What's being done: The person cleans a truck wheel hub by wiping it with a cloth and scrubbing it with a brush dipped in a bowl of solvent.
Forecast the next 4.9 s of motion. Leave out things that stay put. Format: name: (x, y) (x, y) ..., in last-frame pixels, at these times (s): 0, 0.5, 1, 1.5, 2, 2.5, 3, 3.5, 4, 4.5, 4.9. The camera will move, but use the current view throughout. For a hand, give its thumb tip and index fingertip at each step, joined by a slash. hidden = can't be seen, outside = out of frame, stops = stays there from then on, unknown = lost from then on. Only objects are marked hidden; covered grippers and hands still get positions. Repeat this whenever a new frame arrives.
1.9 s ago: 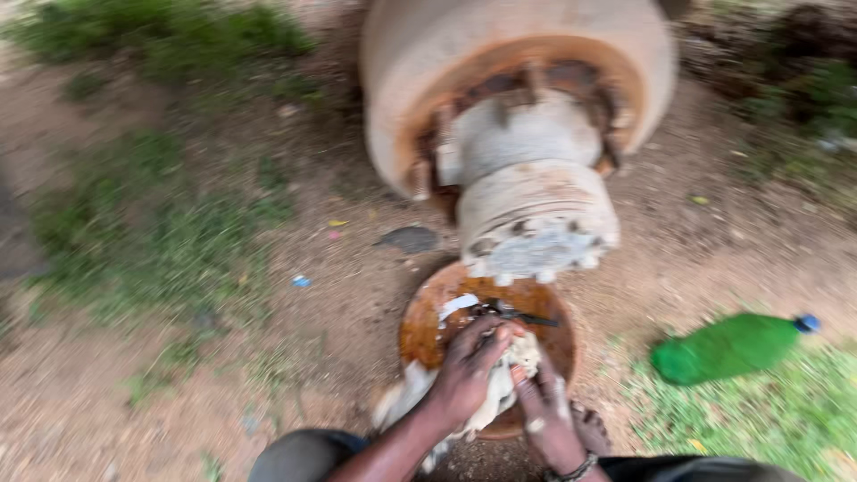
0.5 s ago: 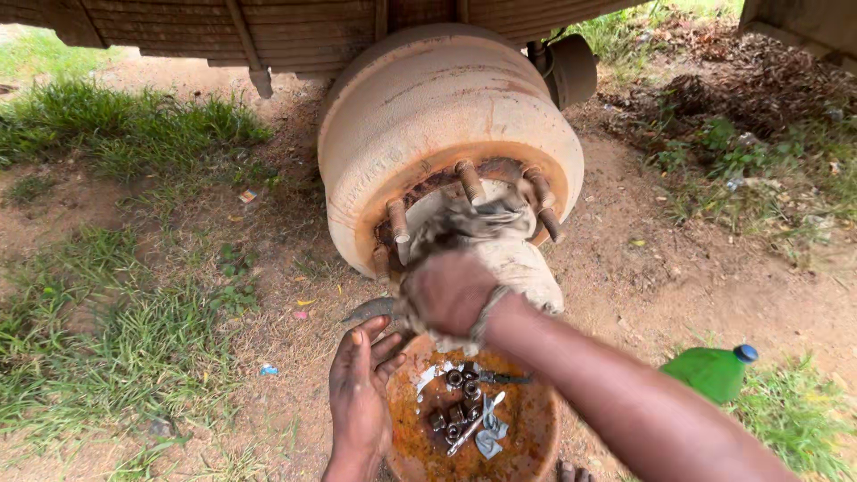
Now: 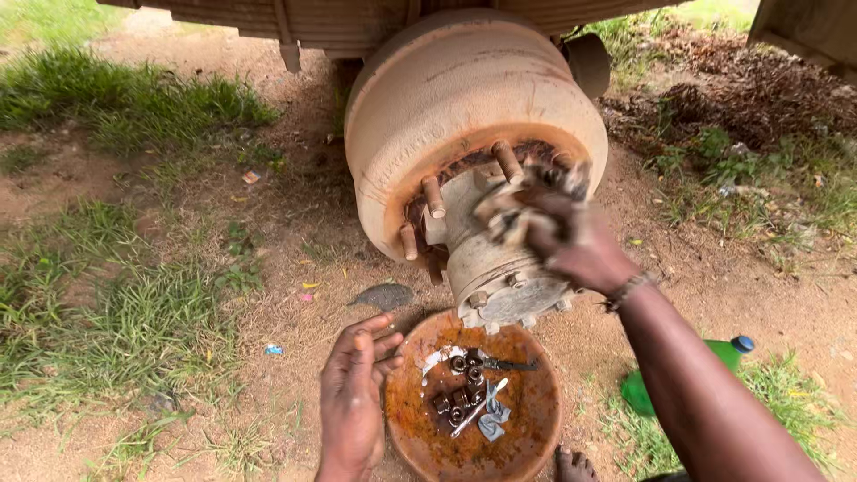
dirty beige cloth: (520, 208) (498, 190) (508, 245) (529, 232) (465, 235) (509, 214) (520, 206) (458, 217) (464, 206) (441, 211) (501, 218)
left hand: (362, 337)/(385, 327) (394, 342)/(409, 334) (406, 352)/(416, 342) (411, 348)/(418, 343) (402, 345)/(404, 345) (414, 347)/(414, 347) (412, 347)/(416, 340) (412, 349)/(414, 342) (409, 353)/(415, 345) (396, 353)/(401, 346) (394, 351)/(402, 342)
right hand: (547, 225)/(537, 209) (531, 223)/(529, 185) (548, 235)/(541, 229) (527, 245)/(525, 246) (477, 240)/(477, 221) (516, 220)/(508, 201) (508, 226)/(510, 235) (446, 273)/(452, 283) (442, 267)/(454, 263) (434, 264)/(449, 267) (520, 240)/(513, 220)

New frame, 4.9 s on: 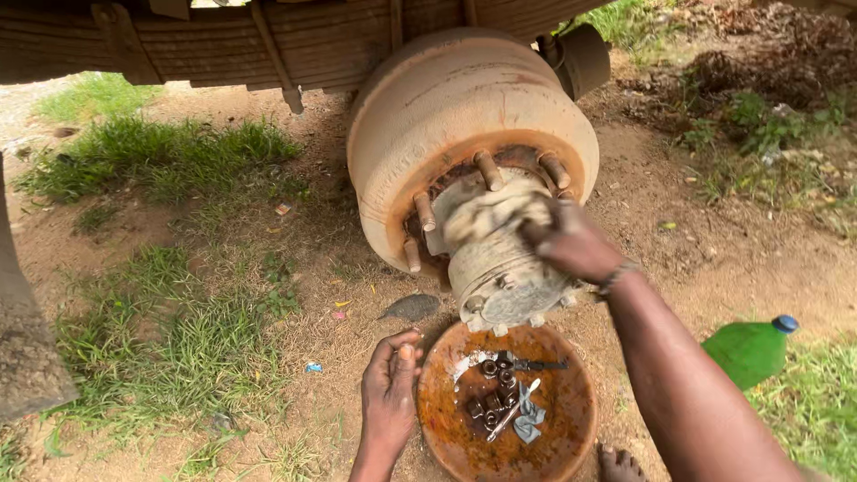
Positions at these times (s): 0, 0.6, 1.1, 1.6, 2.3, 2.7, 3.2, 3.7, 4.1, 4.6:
dirty beige cloth: (498, 214) (576, 245) (551, 346) (514, 290) (479, 294) (470, 313) (517, 230) (442, 259) (423, 317) (529, 189)
left hand: (410, 348)/(419, 339) (410, 341)/(418, 331) (415, 332)/(421, 324) (429, 337)/(430, 327) (433, 340)/(436, 332) (411, 337)/(424, 329) (420, 335)/(434, 324) (358, 343)/(384, 332) (353, 343)/(383, 334) (387, 334)/(411, 329)
right hand: (517, 233)/(511, 214) (563, 259)/(556, 249) (554, 318)/(568, 302) (475, 323)/(488, 300) (479, 325)/(462, 316) (494, 350)/(474, 336) (517, 237)/(514, 213) (431, 291)/(431, 287) (467, 316)/(474, 315) (539, 216)/(535, 211)

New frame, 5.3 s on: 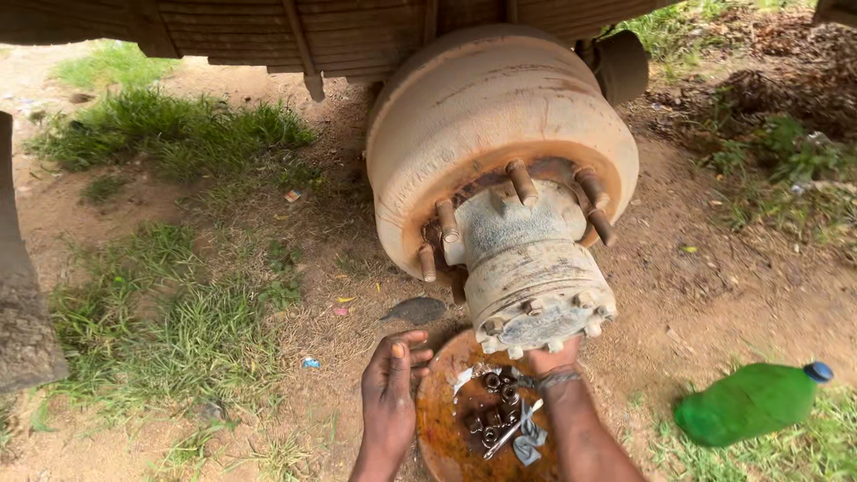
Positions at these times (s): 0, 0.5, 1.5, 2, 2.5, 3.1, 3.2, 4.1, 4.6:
dirty beige cloth: (512, 309) (484, 366) outside outside outside outside hidden hidden hidden
small blue-gray rag: (528, 438) (528, 438) (528, 438) (528, 438) (533, 421) (558, 369) (565, 365) (583, 209) (587, 179)
left hand: (402, 343)/(425, 338) (384, 335)/(406, 332) (419, 346)/(414, 333) (445, 347)/(424, 324) (412, 343)/(403, 327) (423, 331)/(417, 319) (423, 332)/(417, 321) (426, 332)/(424, 321) (429, 333)/(425, 324)
right hand: (577, 303)/(543, 283) (529, 324)/(495, 319) outside (611, 424)/(620, 417) (507, 435)/(509, 440) (562, 372)/(551, 359) (577, 356)/(567, 342) (604, 173)/(583, 163) (591, 176)/(584, 168)

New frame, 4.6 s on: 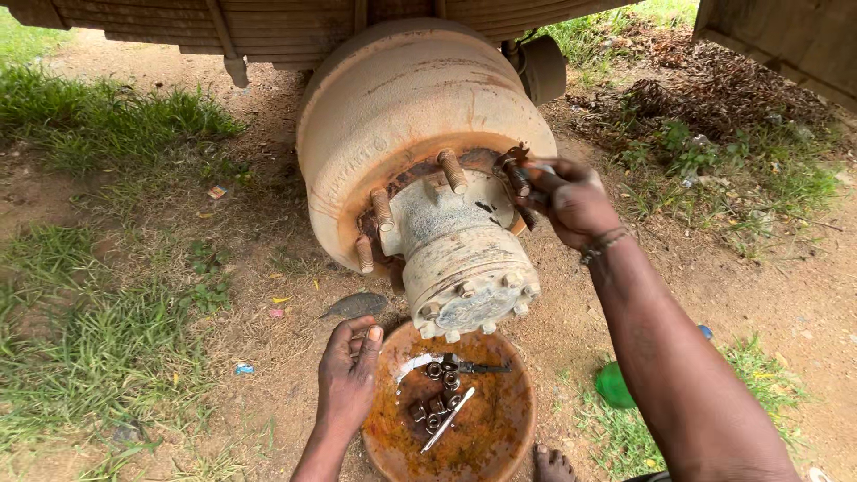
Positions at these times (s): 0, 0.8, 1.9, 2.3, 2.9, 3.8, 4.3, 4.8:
small blue-gray rag: (536, 178) (524, 151) (464, 139) (504, 158) (397, 198) (367, 177) (390, 170) (389, 193)
left hand: (378, 333)/(372, 325) (384, 333)/(377, 326) (380, 334)/(370, 319) (380, 331)/(371, 316) (367, 317)/(355, 304) stops
right hand: (532, 180)/(525, 172) (517, 179)/(502, 149) (470, 162)/(475, 158) (521, 138)/(511, 141) (397, 185)/(400, 182) (384, 190)/(390, 187) (404, 190)/(417, 203) (393, 188)/(398, 208)

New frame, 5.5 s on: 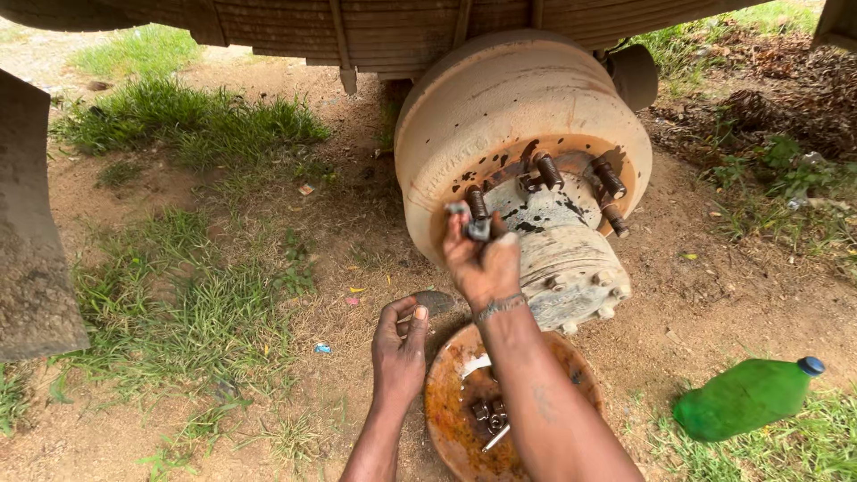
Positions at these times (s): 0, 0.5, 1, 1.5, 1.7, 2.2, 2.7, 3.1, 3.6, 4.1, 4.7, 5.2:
small blue-gray rag: (469, 222) (448, 227) (430, 304) (442, 267) (447, 252) (439, 317) (443, 307) (445, 300) hidden hidden hidden hidden
left hand: (424, 313)/(415, 303) (426, 310)/(418, 300) (425, 311)/(420, 292) (416, 306)/(418, 300) (419, 313)/(415, 299) (423, 318)/(420, 298) (421, 303)/(415, 291) (431, 311)/(432, 298) (430, 300)/(412, 274) (415, 296)/(408, 285) stops
right hand: (487, 235)/(463, 222) (449, 257)/(449, 244) (441, 319)/(435, 296) (456, 267)/(446, 247) (452, 278)/(446, 257) (443, 310)/(435, 301) (465, 259)/(457, 237) (443, 304)/(433, 288) (456, 237)/(443, 238) (441, 212)/(453, 193) (451, 212)/(458, 197) (439, 231)/(453, 235)

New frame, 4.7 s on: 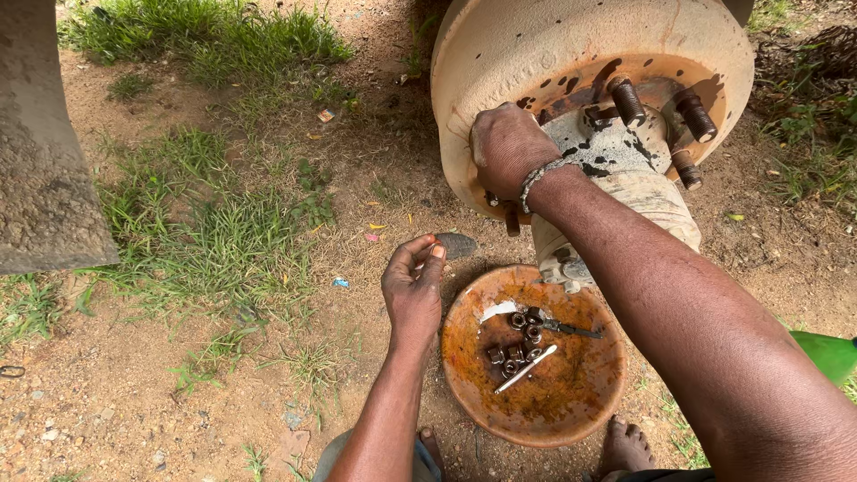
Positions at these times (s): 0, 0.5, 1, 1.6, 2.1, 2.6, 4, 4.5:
small blue-gray rag: hidden hidden (527, 359) hidden hidden (547, 346) (658, 171) (669, 218)
left hand: (441, 252)/(435, 239) (438, 253)/(433, 241) (450, 271)/(446, 259) (487, 303)/(469, 282) (467, 316)/(454, 297) (481, 300)/(466, 280) (462, 293)/(449, 274) (399, 302)/(382, 280)
right hand: (490, 160)/(499, 144) (474, 182)/(489, 188) (525, 364)/(522, 357) (492, 367)/(491, 373) (476, 386)/(474, 383) (573, 342)/(551, 334) (673, 162)/(665, 153) (665, 204)/(665, 190)

